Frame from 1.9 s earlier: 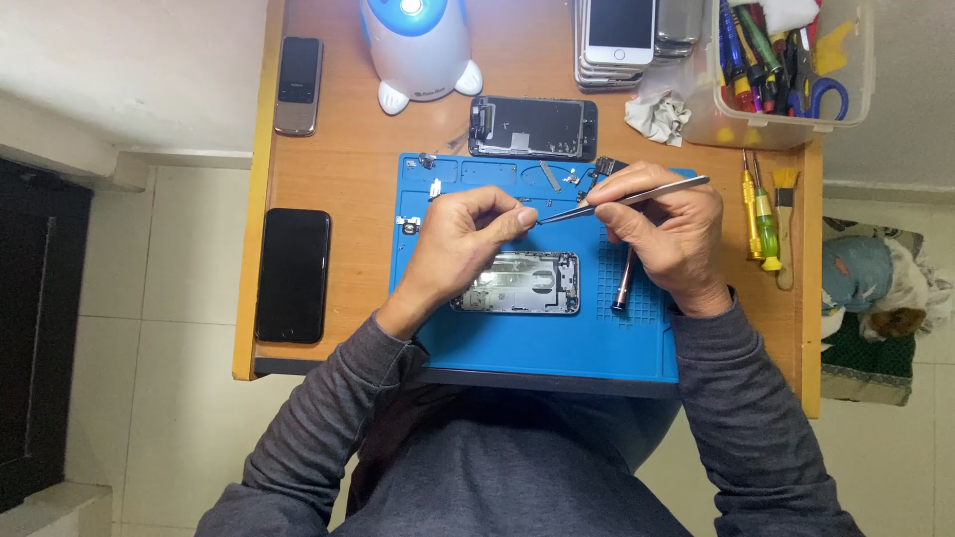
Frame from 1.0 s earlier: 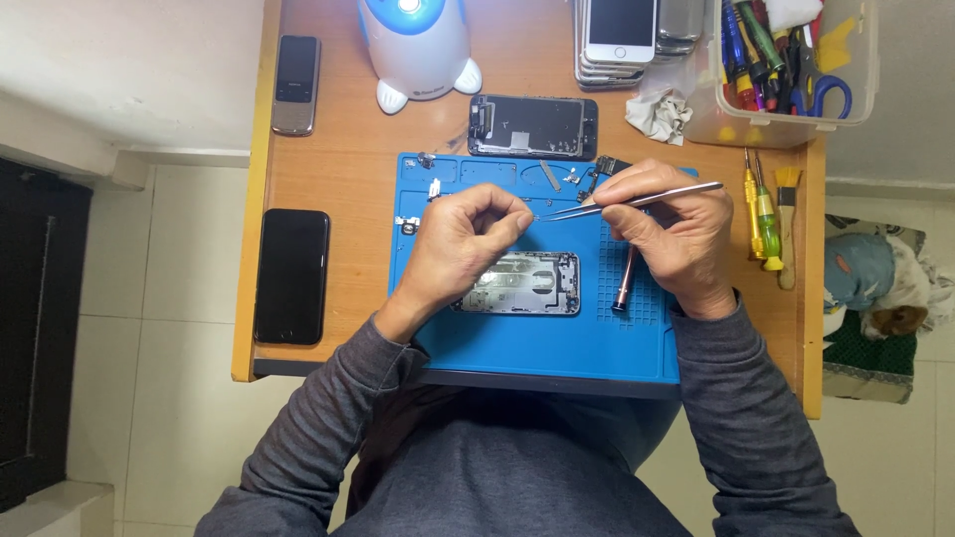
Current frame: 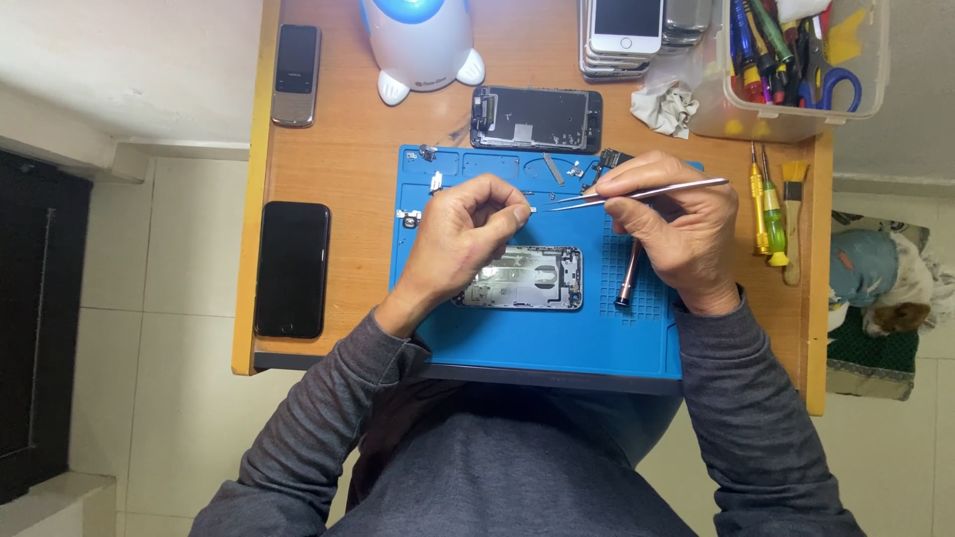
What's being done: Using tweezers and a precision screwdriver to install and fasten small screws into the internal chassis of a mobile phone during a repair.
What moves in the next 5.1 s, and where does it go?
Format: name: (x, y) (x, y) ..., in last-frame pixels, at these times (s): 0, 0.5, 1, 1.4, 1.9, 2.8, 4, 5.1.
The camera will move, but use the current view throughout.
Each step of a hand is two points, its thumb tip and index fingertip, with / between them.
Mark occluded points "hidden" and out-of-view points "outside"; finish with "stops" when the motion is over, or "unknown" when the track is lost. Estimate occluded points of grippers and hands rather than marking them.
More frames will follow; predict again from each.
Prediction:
silver metal tweezers: (639, 195) (625, 201) (634, 198) (636, 199) (634, 199) (632, 196) (595, 210) (607, 211)
tiny silver phone part: (533, 210) (529, 215) (531, 213) (528, 213) (533, 213) (545, 212) (521, 225) hidden
left hand: (523, 214)/(529, 214) (521, 201)/(524, 215) (522, 203)/(526, 224) (520, 201)/(524, 227) (524, 198)/(529, 213) (523, 202)/(529, 201) (499, 206)/(502, 200) (507, 207)/(508, 220)
right hand: (603, 198)/(602, 192) (585, 203)/(588, 197) (598, 199)/(599, 194) (598, 202)/(599, 195) (597, 198)/(601, 193) (595, 195)/(599, 195) (565, 212)/(561, 209) (572, 211)/(569, 206)

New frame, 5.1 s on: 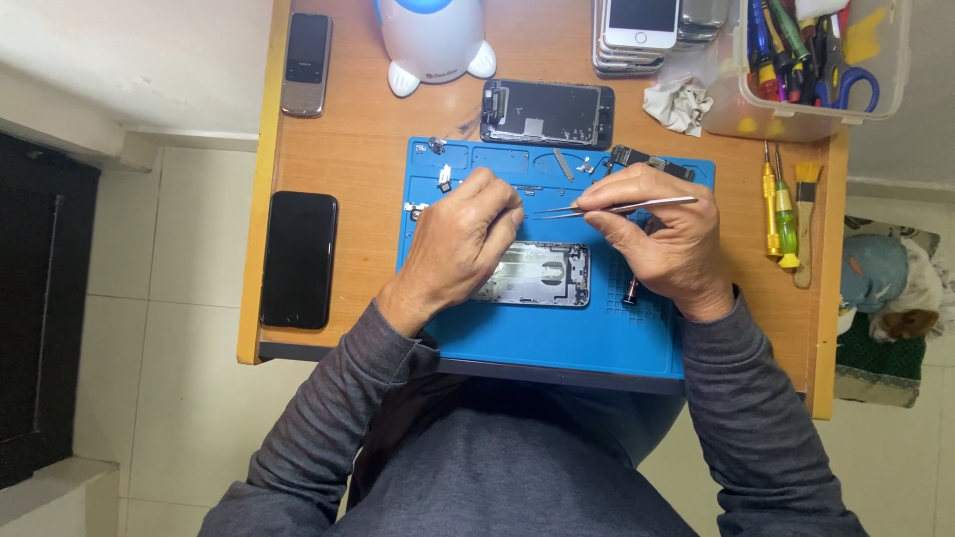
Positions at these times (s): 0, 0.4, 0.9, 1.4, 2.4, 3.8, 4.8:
silver metal tweezers: (618, 207) (618, 207) (616, 207) (618, 207) (633, 201) (603, 232) (605, 228)
left hand: (517, 202)/(517, 215) (522, 207)/(521, 215) (528, 211)/(527, 220) (529, 211)/(531, 218) (542, 300)/(544, 241) (541, 303)/(545, 252) (540, 303)/(543, 251)
right hand: (582, 207)/(580, 202) (582, 207)/(579, 203) (582, 208)/(581, 204) (584, 206)/(583, 204) (598, 198)/(601, 198) (568, 231)/(569, 237) (574, 230)/(570, 234)

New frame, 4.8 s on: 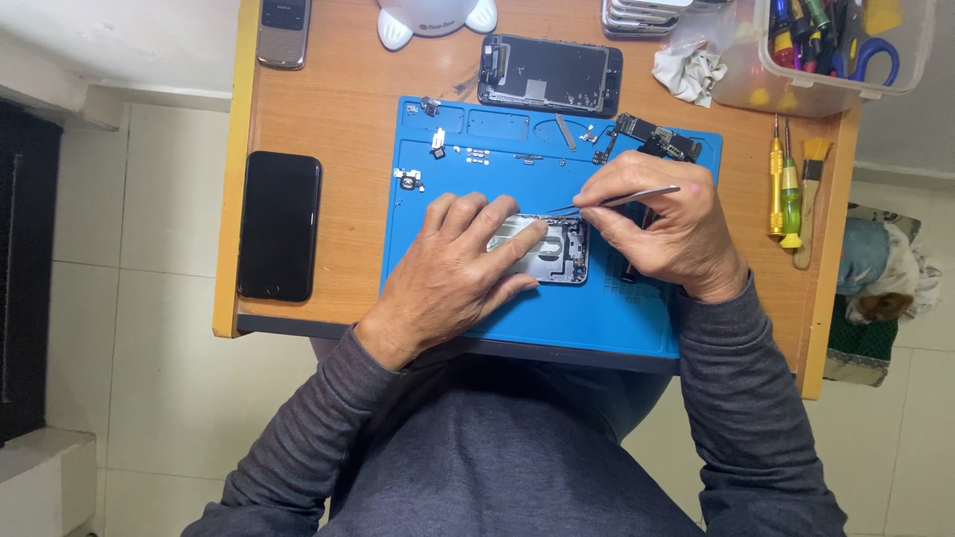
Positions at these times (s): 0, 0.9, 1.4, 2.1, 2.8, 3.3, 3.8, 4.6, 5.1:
silver metal tweezers: (612, 201) (606, 201) (613, 200) (611, 202) (618, 201) (616, 202) (612, 202) (660, 175) (655, 180)
left hand: (539, 279)/(544, 225) (539, 279)/(544, 225) (538, 279)/(546, 225) (539, 279)/(545, 225) (541, 280)/(545, 223) (541, 278)/(545, 222) (541, 280)/(547, 220) (531, 231)/(518, 231) (541, 205)/(528, 223)
right hand: (578, 202)/(575, 207) (572, 200)/(570, 206) (579, 199)/(580, 203) (575, 201)/(575, 207) (582, 201)/(583, 207) (580, 201)/(583, 208) (577, 201)/(574, 209) (626, 171)/(625, 170) (623, 177)/(621, 178)

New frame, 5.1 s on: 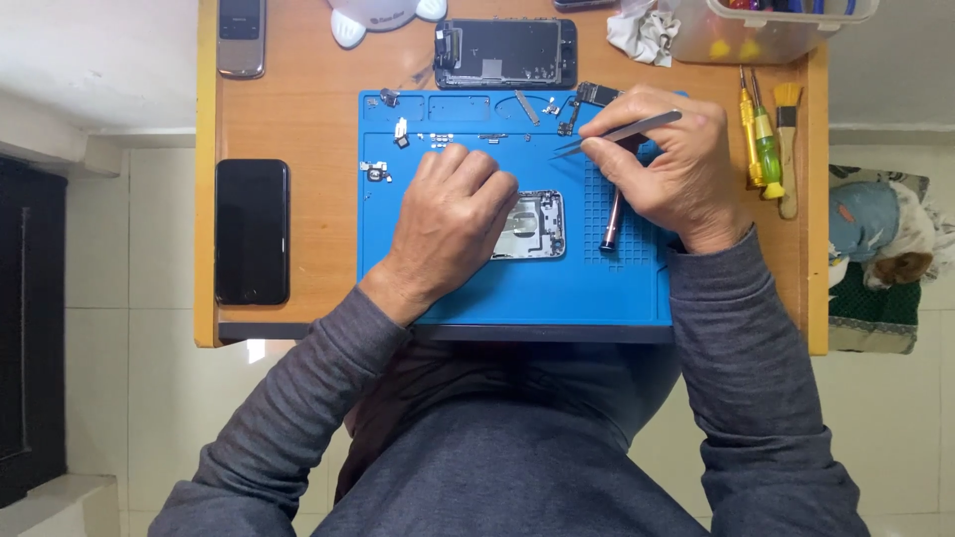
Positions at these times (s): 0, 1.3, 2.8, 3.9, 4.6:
silver metal tweezers: (618, 134) (669, 202) hidden hidden hidden
open silver phone chassis: (501, 225) (505, 225) (497, 168) (498, 168) (508, 156)
left hand: (509, 177)/(497, 197) (505, 174)/(505, 194) (485, 127)/(489, 127) (497, 124)/(492, 132) (494, 114)/(485, 137)
right hand: (585, 135)/(583, 137) (675, 198)/(655, 186) (537, 128)/(527, 120) (533, 122)/(522, 120) (527, 104)/(533, 121)

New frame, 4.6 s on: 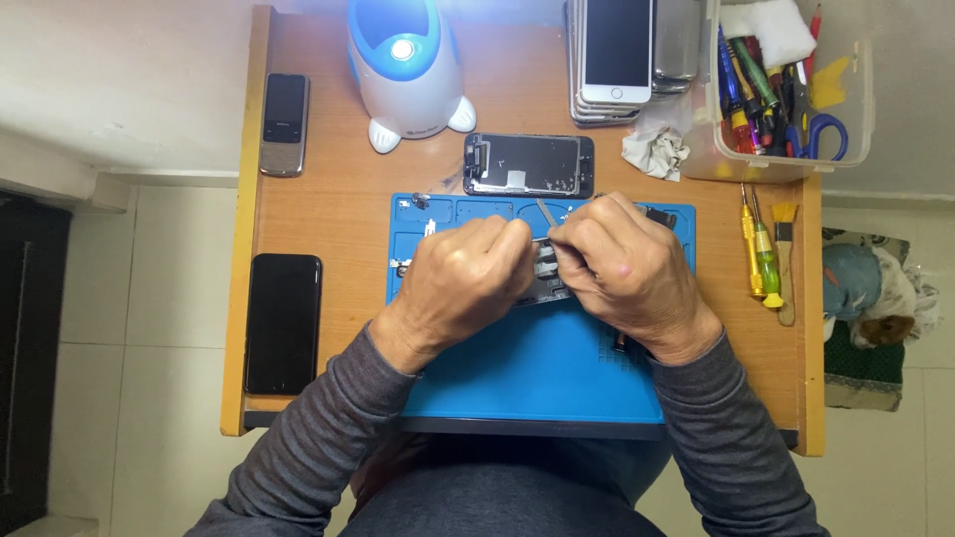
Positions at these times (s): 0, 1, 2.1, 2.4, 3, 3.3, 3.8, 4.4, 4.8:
left hand: (522, 237)/(513, 256) (524, 240)/(527, 238) (527, 241)/(530, 248) (526, 241)/(532, 252) (527, 238)/(527, 253) (529, 238)/(528, 252) (523, 235)/(519, 254) (520, 229)/(516, 229) (516, 234)/(513, 230)
right hand: (553, 229)/(558, 245) (556, 236)/(561, 226) (550, 237)/(562, 244) (554, 233)/(563, 245) (554, 227)/(563, 243) (559, 228)/(566, 244) (555, 226)/(559, 217) (569, 233)/(573, 203) (573, 238)/(566, 229)

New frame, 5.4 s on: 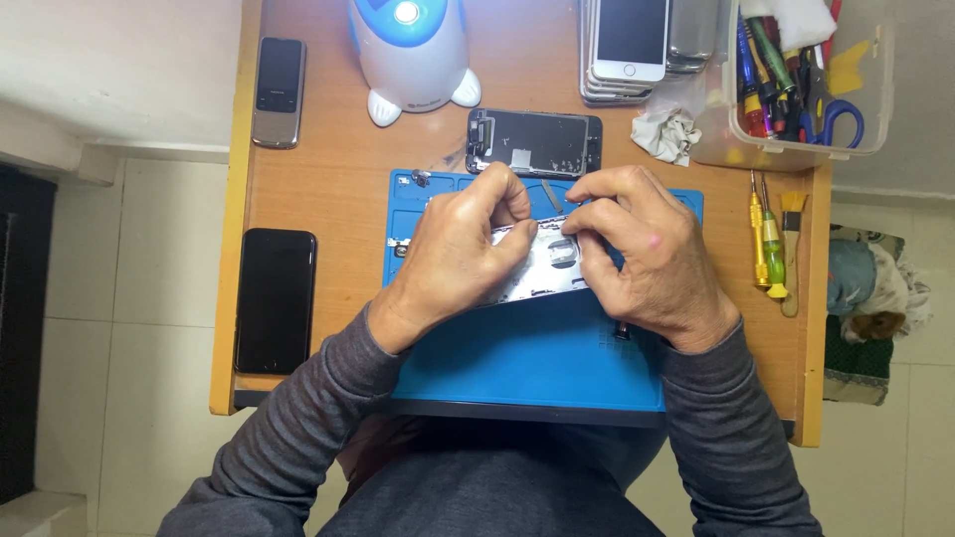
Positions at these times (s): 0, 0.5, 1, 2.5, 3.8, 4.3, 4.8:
open silver phone chassis: (533, 263) (532, 278) (535, 284) (547, 250) (508, 329) stops
left hand: (525, 227)/(523, 217) (532, 242)/(537, 225) (530, 238)/(543, 228) (538, 218)/(534, 232) (497, 294)/(505, 297) (537, 365)/(520, 294) (531, 359)/(518, 299)
right hand: (585, 225)/(568, 230) (560, 231)/(562, 235) (546, 236)/(566, 245) (589, 223)/(582, 204) (687, 306)/(681, 305) (683, 333)/(709, 327) (684, 321)/(707, 330)

